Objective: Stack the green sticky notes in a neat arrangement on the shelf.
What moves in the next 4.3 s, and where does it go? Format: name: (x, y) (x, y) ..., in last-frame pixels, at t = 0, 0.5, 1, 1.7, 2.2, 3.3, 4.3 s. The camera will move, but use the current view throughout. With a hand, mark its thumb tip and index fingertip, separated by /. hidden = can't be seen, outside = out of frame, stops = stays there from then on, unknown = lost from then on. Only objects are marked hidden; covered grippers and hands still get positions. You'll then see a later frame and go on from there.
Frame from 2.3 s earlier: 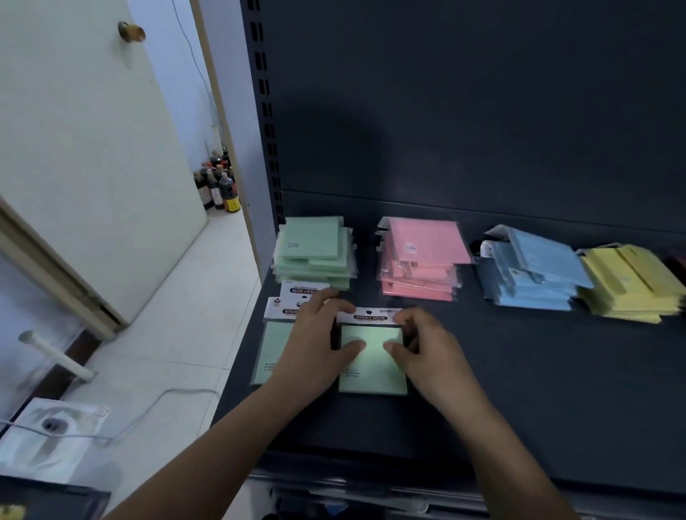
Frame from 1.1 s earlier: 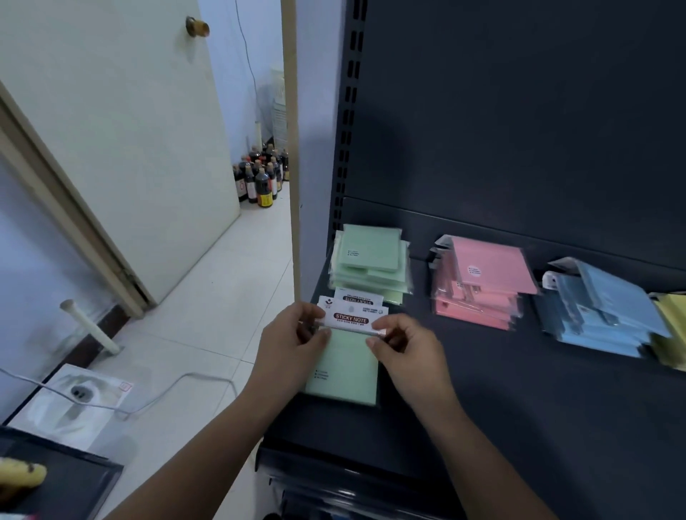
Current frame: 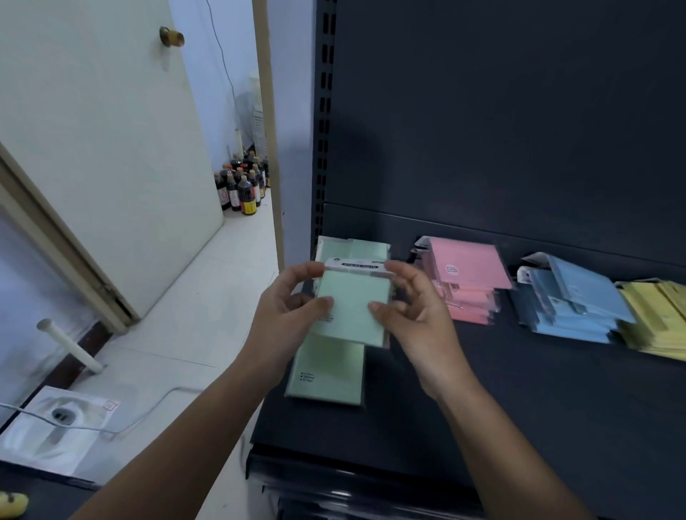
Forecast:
square green sticky note pack: (353, 305) (333, 364) stops
narrow green sticky note pack: hidden (370, 265) (372, 260) (427, 367) (422, 383) (415, 382) (415, 382)
wide green sticky note pack: hidden (342, 258) (342, 258) (342, 258) (342, 258) (364, 260) (517, 407)
left hand: (330, 298)/(328, 269) (317, 345)/(315, 321) (364, 278)/(357, 243) (424, 365)/(422, 335) (397, 320)/(393, 295) (327, 254)/(329, 256) (498, 387)/(494, 342)
right hand: (370, 303)/(382, 263) (341, 355)/(355, 306) (375, 280)/(381, 255) (431, 371)/(435, 327) (411, 374)/(418, 324) (389, 270)/(400, 257) (526, 389)/(539, 358)

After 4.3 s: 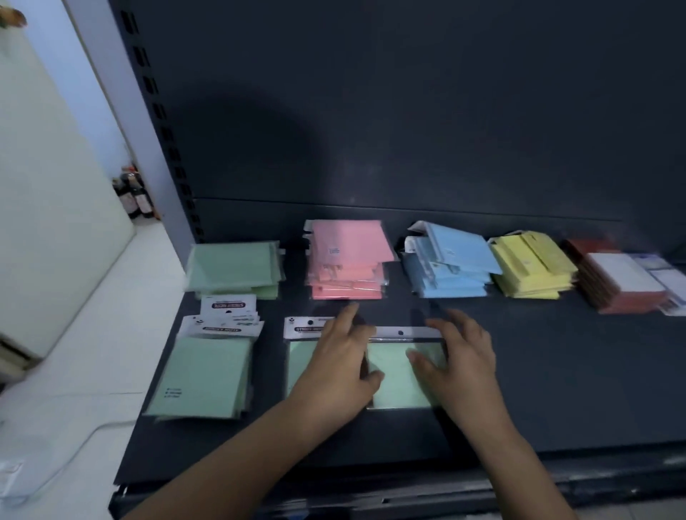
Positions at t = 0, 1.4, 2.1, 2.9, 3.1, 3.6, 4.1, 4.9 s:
wide green sticky note pack: (402, 371) (365, 376) hidden hidden hidden hidden hidden hidden
wide green sticky note pack: (233, 265) (300, 305) (402, 365) (415, 364) (415, 364) (415, 364) hidden hidden
wide green sticky note pack: hidden (234, 263) (234, 263) (240, 264) (227, 258) (275, 294) (407, 358) (426, 364)
left hand: (382, 357)/(377, 314) (259, 305)/(255, 272) (393, 367)/(395, 322) (215, 282)/(208, 272) (182, 256)/(197, 276) (235, 280)/(226, 254) (382, 340)/(384, 303) (219, 288)/(210, 264)
right hand: (413, 351)/(423, 320) (329, 305)/(334, 268) (420, 351)/(426, 314) (255, 279)/(263, 255) (251, 263)/(256, 253) (307, 299)/(309, 261) (431, 334)/(432, 306) (264, 296)/(259, 269)

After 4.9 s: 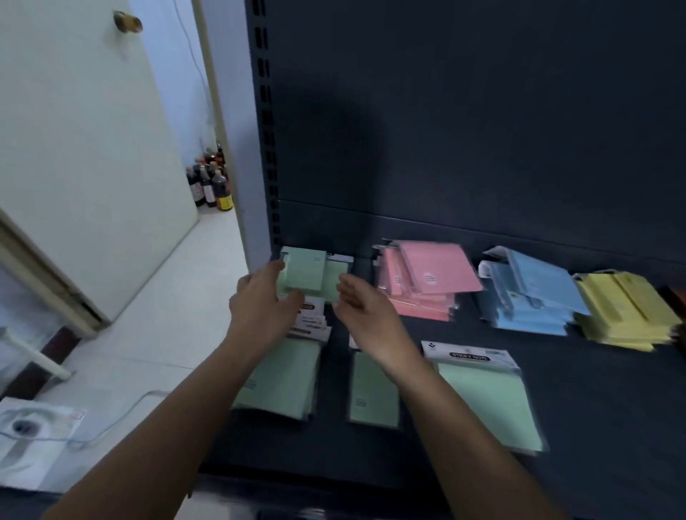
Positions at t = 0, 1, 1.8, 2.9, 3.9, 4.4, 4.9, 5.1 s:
narrow green sticky note pack: (303, 270) (372, 343) (376, 371) (361, 383) stops
wide green sticky note pack: (334, 274) (334, 274) (334, 274) (295, 260) (504, 409) (513, 414) (561, 392) (558, 386)
left hand: (293, 289)/(286, 264) (366, 323)/(365, 288) (369, 321)/(372, 292) (276, 259)/(276, 253) (455, 368)/(449, 329) (458, 380)/(432, 341) (485, 374)/(497, 327) (482, 371)/(490, 330)
right hand: (336, 303)/(332, 275) (382, 322)/(399, 282) (384, 344)/(403, 319) (329, 283)/(339, 264) (516, 376)/(522, 356) (504, 382)/(506, 401) (542, 384)/(552, 351) (536, 383)/(559, 349)

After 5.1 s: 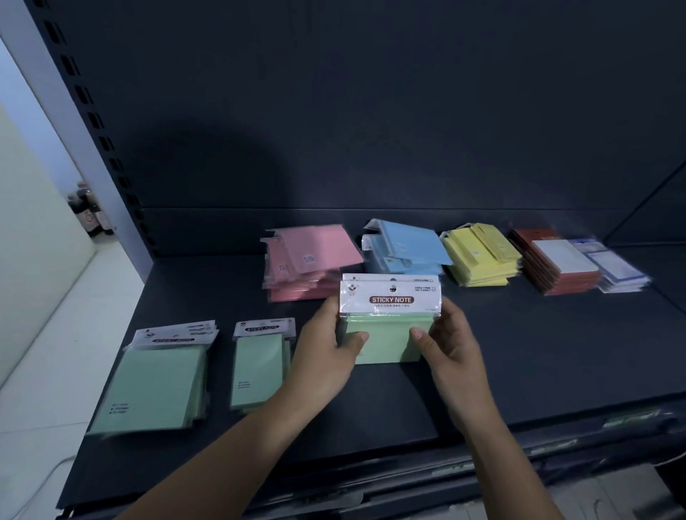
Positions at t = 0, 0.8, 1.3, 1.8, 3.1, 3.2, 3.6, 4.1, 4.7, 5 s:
square green sticky note pack: (152, 384) (152, 384) (152, 384) (152, 384) (170, 297) (177, 282) (189, 253) (197, 251) (189, 256) (189, 256)
wide green sticky note pack: (388, 324) (164, 227) (165, 223) (103, 214) stops
left hand: (365, 332)/(365, 294) (178, 246)/(163, 208) (183, 269)/(159, 233) (134, 311)/(118, 347) (174, 316)/(150, 266) (181, 299)/(157, 248) (195, 277)/(162, 238) (208, 276)/(175, 236) (222, 315)/(213, 318) (251, 334)/(246, 339)
right hand: (411, 332)/(422, 297) (231, 241)/(228, 212) (223, 251)/(241, 219) (195, 322)/(225, 336) (204, 307)/(207, 261) (207, 291)/(214, 249) (217, 266)/(228, 222) (216, 270)/(222, 236) (256, 302)/(248, 301) (271, 337)/(290, 346)

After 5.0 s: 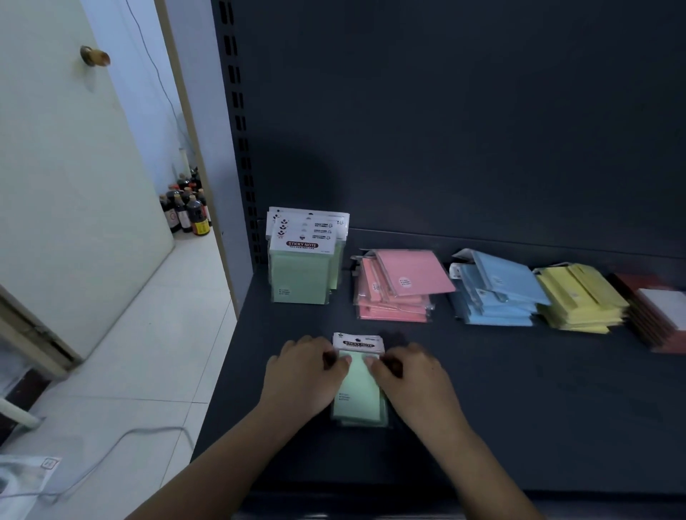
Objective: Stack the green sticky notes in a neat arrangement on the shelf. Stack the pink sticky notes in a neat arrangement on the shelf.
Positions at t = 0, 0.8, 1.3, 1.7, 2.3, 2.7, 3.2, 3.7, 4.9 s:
narrow green sticky note pack: (358, 384) (326, 323) (300, 287) (304, 277) (301, 279) stops
wide pink sticky note pack: (414, 272) (414, 272) (414, 272) (414, 272) (414, 272) (408, 272) (408, 270) (328, 384) (290, 393)
narrow pink sticky note pack: hidden hidden hidden hidden hidden hidden hidden (410, 272) (427, 307)
left hand: (347, 349)/(338, 352) (320, 343)/(321, 301) (293, 306)/(282, 261) (300, 295)/(273, 259) (289, 296)/(268, 258) (381, 279)/(370, 261) (398, 278)/(405, 261) (310, 363)/(301, 341) (405, 302)/(407, 306)
right hand: (366, 354)/(379, 365) (332, 334)/(349, 286) (308, 305)/(316, 268) (310, 298)/(332, 262) (311, 304)/(333, 261) (438, 278)/(439, 254) (452, 285)/(457, 268) (359, 379)/(354, 335) (437, 304)/(449, 302)

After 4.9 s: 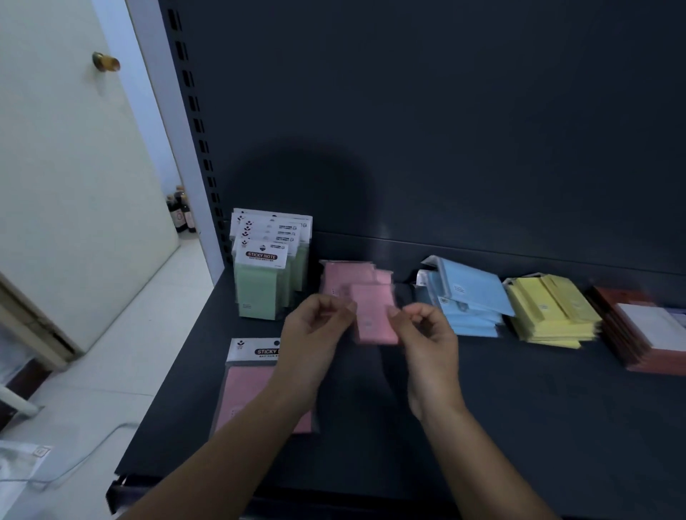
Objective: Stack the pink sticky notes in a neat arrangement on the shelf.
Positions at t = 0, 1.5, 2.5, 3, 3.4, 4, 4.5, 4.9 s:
narrow pink sticky note pack: (373, 313) (362, 399) hidden hidden hidden hidden hidden hidden
narrow pink sticky note pack: hidden (369, 327) (362, 397) stops
square pink sticky note pack: (346, 276) (346, 276) (346, 276) (349, 283) (367, 323) (475, 400) (468, 395) (468, 395)
left hand: (352, 308)/(351, 311) (352, 317)/(345, 316) (345, 356)/(340, 325) (350, 331)/(342, 286) (353, 324)/(345, 318) (432, 370)/(435, 340) (396, 324)/(396, 300) (355, 302)/(344, 278)
right hand: (388, 311)/(398, 309) (380, 314)/(388, 307) (374, 348)/(380, 324) (375, 310)/(375, 292) (387, 320)/(401, 304) (470, 369)/(464, 349) (443, 350)/(435, 336) (388, 296)/(386, 284)

